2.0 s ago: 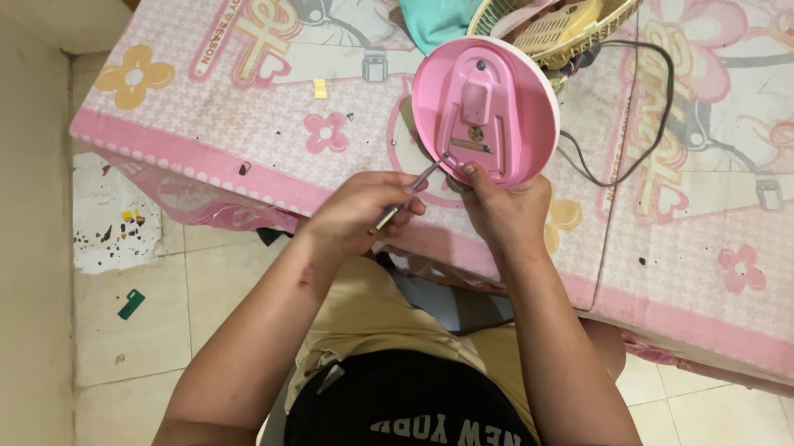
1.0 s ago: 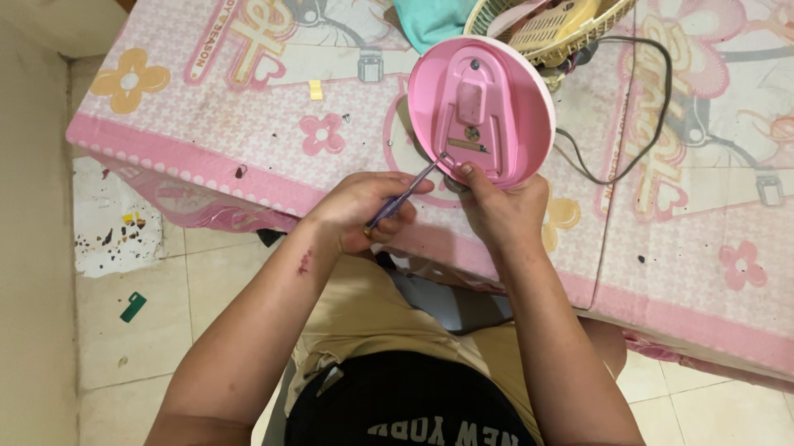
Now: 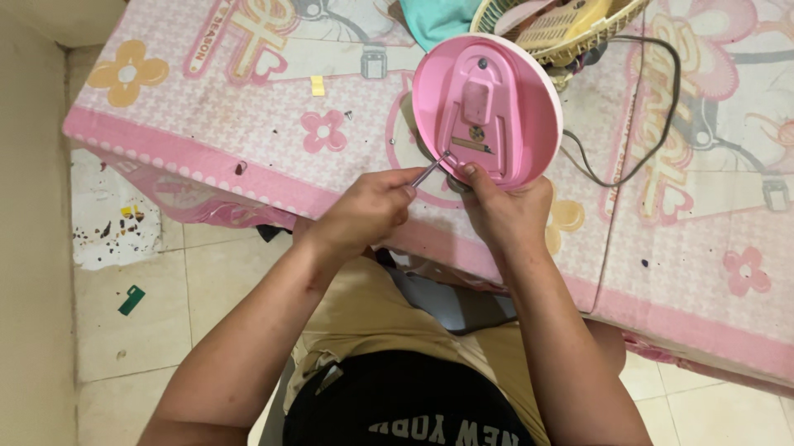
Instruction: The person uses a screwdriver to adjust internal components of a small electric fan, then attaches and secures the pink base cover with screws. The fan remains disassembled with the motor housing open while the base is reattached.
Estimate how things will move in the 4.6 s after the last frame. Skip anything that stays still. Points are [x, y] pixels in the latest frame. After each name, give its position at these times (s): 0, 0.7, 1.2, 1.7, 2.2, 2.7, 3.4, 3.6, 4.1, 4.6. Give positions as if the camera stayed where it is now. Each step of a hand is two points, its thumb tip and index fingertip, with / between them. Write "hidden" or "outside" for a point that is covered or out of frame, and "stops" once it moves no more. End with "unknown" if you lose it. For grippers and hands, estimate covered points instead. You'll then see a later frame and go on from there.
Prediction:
blue-handled screwdriver: [414, 183] [414, 177] [404, 190] [421, 167] [409, 194] [416, 178] [418, 169] [413, 175] [378, 176] [379, 176]
left hand: [413, 191]/[436, 175] [419, 176]/[431, 189] [406, 183]/[420, 180] [396, 196]/[415, 164] [405, 190]/[426, 177] [409, 187]/[425, 160] [405, 189]/[403, 180] [415, 187]/[406, 183] [385, 185]/[389, 167] [389, 144]/[388, 136]
right hand: [468, 166]/[466, 162] [467, 165]/[467, 159] [469, 165]/[471, 154] [468, 163]/[467, 157] [470, 165]/[470, 154] [467, 166]/[464, 160] [467, 164]/[463, 161] [468, 166]/[463, 158] [501, 164]/[486, 157] [517, 165]/[497, 159]

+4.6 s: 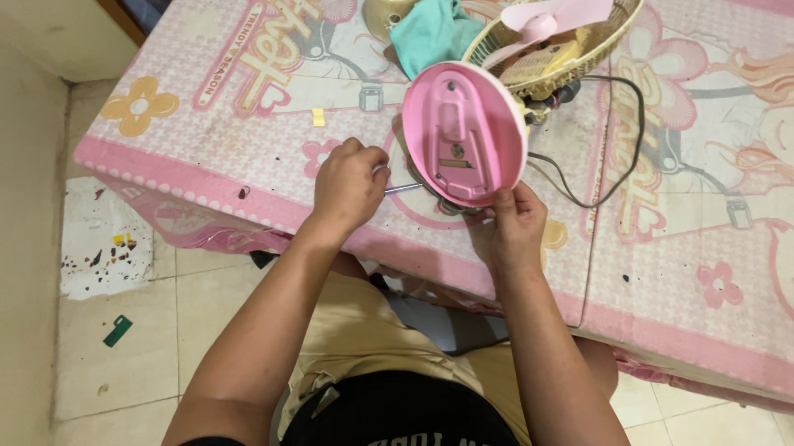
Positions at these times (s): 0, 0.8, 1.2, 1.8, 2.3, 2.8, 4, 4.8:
small metal screw: [380, 167] [460, 200] [475, 195] [375, 165] stops
small metal screw: [347, 143] [347, 143] [347, 143] [356, 149] [362, 153] [481, 190] stops
left hand: [385, 170]/[385, 163] [456, 190]/[450, 194] [473, 197]/[477, 188] [362, 149]/[367, 144] [377, 153]/[378, 149] [481, 192]/[487, 181] [471, 192]/[477, 183] [477, 195]/[476, 186]

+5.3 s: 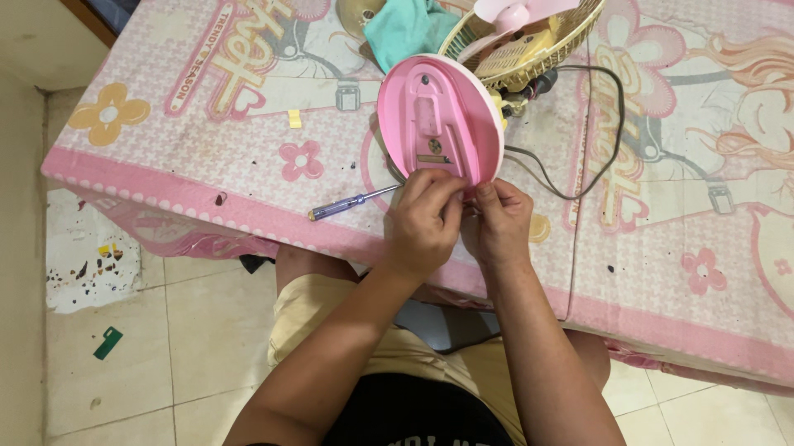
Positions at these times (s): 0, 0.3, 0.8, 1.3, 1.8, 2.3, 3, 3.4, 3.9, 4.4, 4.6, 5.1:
blue-handled screwdriver: [355, 201] [355, 201] [355, 202] [402, 214] [404, 211] [404, 212] [403, 220] [403, 217] stops
left hand: [457, 192]/[463, 179] [430, 197]/[423, 172] [349, 209]/[343, 201] [393, 226]/[390, 216] [396, 223]/[391, 213] [398, 224]/[390, 214] [399, 235]/[394, 222] [396, 231]/[393, 220] [395, 227]/[389, 219] [402, 224]/[401, 211] [398, 231]/[397, 210] [399, 222]/[391, 198]
right hand: [484, 184]/[468, 187] [485, 183]/[467, 187] [484, 185]/[466, 189] [481, 186]/[464, 189] [480, 186]/[463, 187] [474, 184]/[463, 185] [456, 193]/[454, 184] [456, 192]/[455, 185] [455, 193]/[455, 186] stops

